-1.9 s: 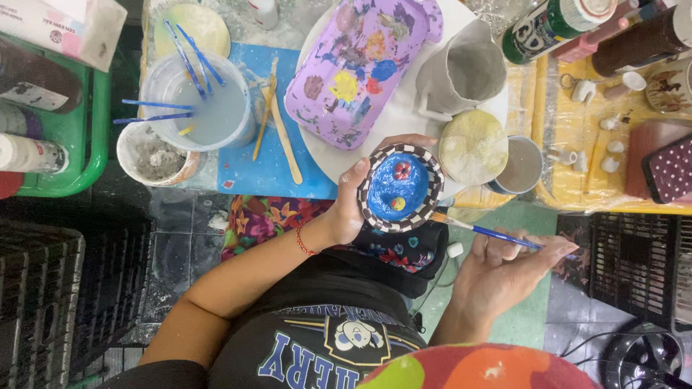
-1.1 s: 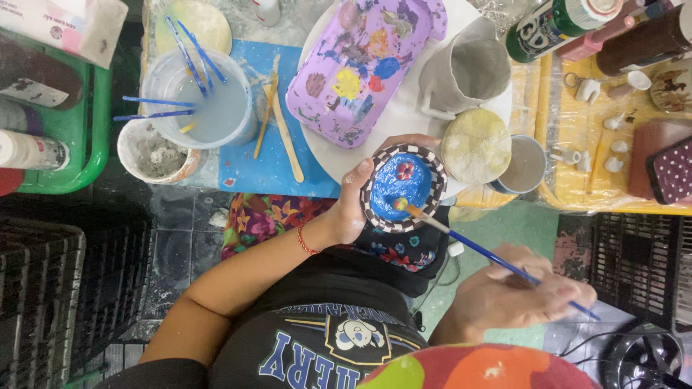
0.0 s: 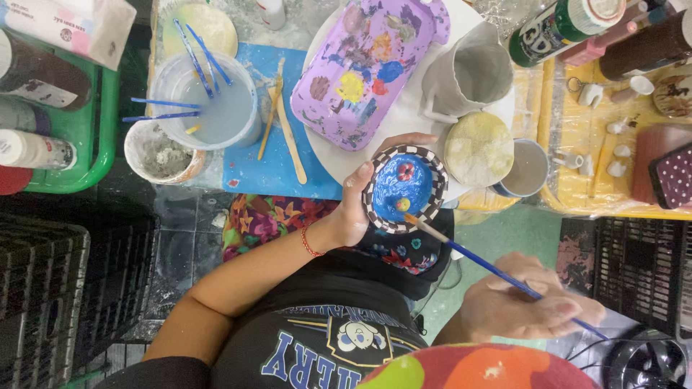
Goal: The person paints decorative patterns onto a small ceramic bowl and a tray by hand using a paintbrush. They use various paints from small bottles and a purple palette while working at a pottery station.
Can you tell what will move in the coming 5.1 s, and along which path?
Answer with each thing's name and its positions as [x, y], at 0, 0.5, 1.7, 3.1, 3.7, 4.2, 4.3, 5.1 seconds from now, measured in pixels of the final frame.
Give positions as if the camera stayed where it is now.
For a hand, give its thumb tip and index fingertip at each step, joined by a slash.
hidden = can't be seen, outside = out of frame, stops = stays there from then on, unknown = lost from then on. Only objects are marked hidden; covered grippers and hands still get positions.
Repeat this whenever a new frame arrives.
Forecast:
long blue-handled paintbrush: [495, 271] [489, 264] [425, 264] [431, 272] [433, 275] [488, 256] [491, 255] [450, 268]
left hand: [367, 160]/[425, 141] [371, 163]/[439, 146] [376, 181]/[436, 146] [366, 172]/[429, 146] [363, 173]/[430, 148] [351, 164]/[438, 163] [352, 165]/[436, 162] [359, 171]/[434, 153]
right hand: [580, 298]/[554, 283] [556, 323]/[540, 290] [435, 301]/[445, 304] [450, 304]/[464, 308] [452, 301]/[466, 304] [541, 299]/[541, 268] [537, 273]/[523, 274] [468, 289]/[475, 306]

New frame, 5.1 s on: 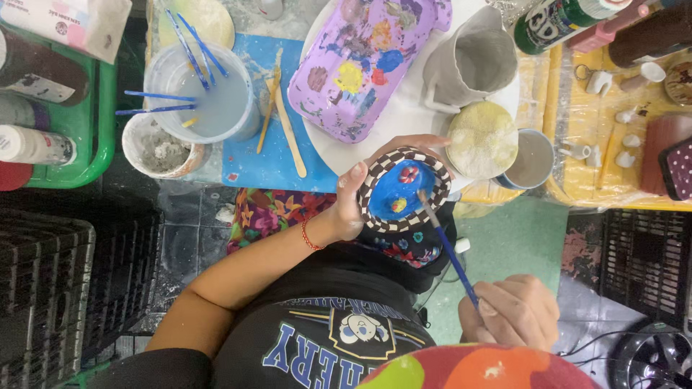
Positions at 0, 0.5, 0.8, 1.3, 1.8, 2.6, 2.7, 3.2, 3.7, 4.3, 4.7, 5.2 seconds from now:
long blue-handled paintbrush: [454, 260] [450, 261] [443, 274] [506, 278] [467, 256] [430, 269] [444, 271] [450, 276] [450, 257] [438, 273] [506, 269] [489, 289]
left hand: [360, 162]/[438, 142] [364, 170]/[437, 145] [373, 183]/[434, 146] [370, 180]/[432, 141] [370, 177]/[427, 142] [373, 176]/[432, 135] [371, 177]/[428, 140] [376, 186]/[427, 144] [363, 165]/[429, 135] [373, 185]/[420, 132] [383, 194]/[426, 140] [392, 200]/[422, 146]
right hand: [473, 282]/[480, 299] [464, 285]/[476, 304] [459, 293]/[473, 309] [546, 328]/[513, 293] [481, 284]/[481, 285] [442, 290]/[457, 305] [464, 282]/[464, 302] [477, 298]/[471, 292] [485, 287]/[480, 290] [453, 309]/[459, 298] [539, 303]/[531, 278] [542, 336]/[540, 291]

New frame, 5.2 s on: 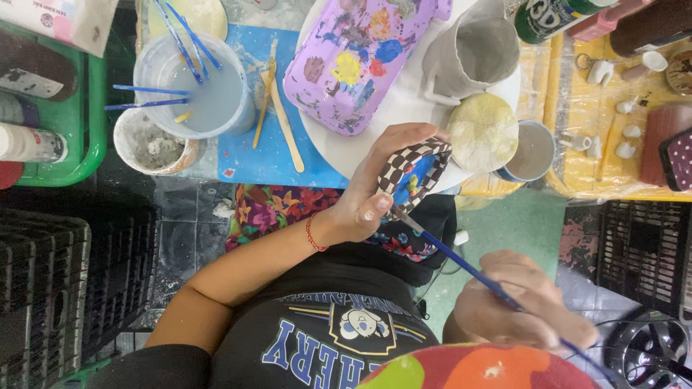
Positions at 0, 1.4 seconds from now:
long blue-handled paintbrush: [490, 285] [434, 251]
left hand: [391, 195]/[421, 140] [365, 166]/[413, 111]
right hand: [543, 332]/[542, 287] [449, 278]/[464, 286]

